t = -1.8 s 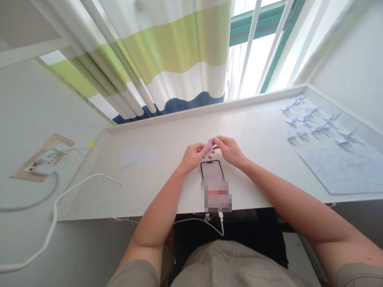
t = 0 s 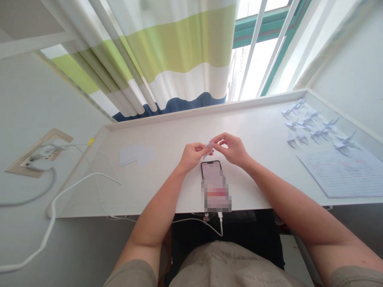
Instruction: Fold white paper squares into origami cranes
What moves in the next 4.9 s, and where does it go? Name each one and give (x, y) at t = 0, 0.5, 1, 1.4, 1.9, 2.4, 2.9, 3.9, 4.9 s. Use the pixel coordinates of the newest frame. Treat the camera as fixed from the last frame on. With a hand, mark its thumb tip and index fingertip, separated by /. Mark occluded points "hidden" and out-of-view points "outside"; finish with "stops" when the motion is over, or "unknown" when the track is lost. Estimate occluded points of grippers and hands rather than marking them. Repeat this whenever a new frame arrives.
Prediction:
folded white origami paper: (211, 146) (211, 148) (211, 148) (214, 147) (215, 146) (216, 142) (212, 141) (208, 138) (210, 148)
left hand: (214, 147)/(212, 150) (215, 150)/(212, 154) (215, 149)/(212, 152) (217, 150)/(215, 151) (218, 149)/(215, 153) (218, 147)/(217, 153) (216, 145)/(214, 150) (207, 136)/(204, 138) (206, 150)/(211, 151)
right hand: (210, 143)/(213, 144) (211, 145)/(215, 141) (217, 135)/(217, 136) (209, 144)/(213, 149) (215, 136)/(220, 150) (209, 142)/(203, 149) (218, 132)/(213, 135) (211, 135)/(212, 136) (215, 154)/(208, 154)

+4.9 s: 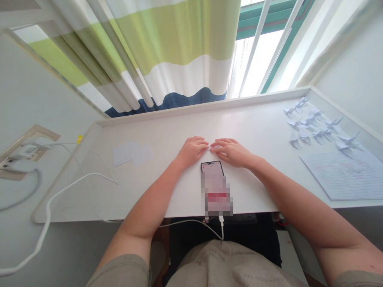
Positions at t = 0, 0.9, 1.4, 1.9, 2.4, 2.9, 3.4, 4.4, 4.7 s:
right hand: (216, 154)/(208, 154) (210, 148)/(209, 151) (211, 147)/(212, 150) (211, 146)/(212, 148) (211, 147)/(211, 144) (217, 148)/(213, 150) (216, 151)/(212, 154) (220, 144)/(212, 143) (215, 153)/(209, 152)

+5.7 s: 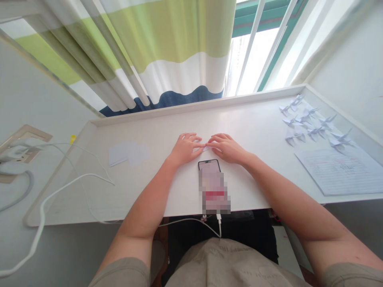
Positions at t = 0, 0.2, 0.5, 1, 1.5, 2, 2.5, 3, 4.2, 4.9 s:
right hand: (213, 148)/(204, 148) (211, 148)/(203, 149) (209, 148)/(206, 150) (209, 147)/(207, 151) (209, 147)/(207, 149) (210, 145)/(208, 148) (210, 144)/(209, 148) (209, 146)/(209, 148) (209, 145)/(211, 148) (210, 143)/(207, 145)

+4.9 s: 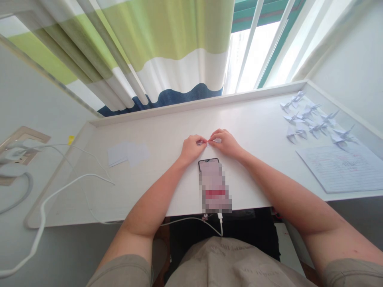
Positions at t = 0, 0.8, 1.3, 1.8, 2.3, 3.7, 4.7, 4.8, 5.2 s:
left hand: (205, 144)/(208, 144) (205, 142)/(207, 138) (204, 141)/(205, 137) (205, 143)/(206, 141) (202, 141)/(204, 139) (202, 173)/(203, 140) (206, 148)/(207, 146) (207, 148)/(207, 145) (203, 145)/(203, 147)
right hand: (210, 142)/(208, 144) (210, 142)/(207, 145) (210, 143)/(207, 145) (210, 142)/(206, 144) (212, 145)/(209, 146) (222, 177)/(205, 144) (213, 143)/(204, 145) stops

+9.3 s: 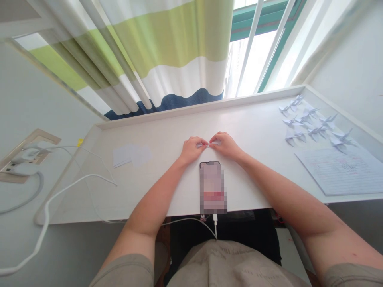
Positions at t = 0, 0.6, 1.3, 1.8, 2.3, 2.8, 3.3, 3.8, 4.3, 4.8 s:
left hand: (206, 146)/(208, 146) (203, 145)/(206, 147) (205, 150)/(208, 151) (205, 150)/(208, 151) (204, 153)/(206, 153) (206, 153)/(206, 156) (206, 150)/(206, 153) (205, 150)/(205, 151) (205, 150)/(202, 148) (205, 149)/(203, 147)
right hand: (210, 144)/(209, 144) (215, 151)/(208, 153) (214, 152)/(208, 154) (212, 150)/(205, 151) (208, 151)/(207, 154) (208, 152)/(206, 156) (209, 149)/(207, 152) (210, 149)/(207, 152) (210, 150)/(209, 155) (209, 148)/(206, 150)

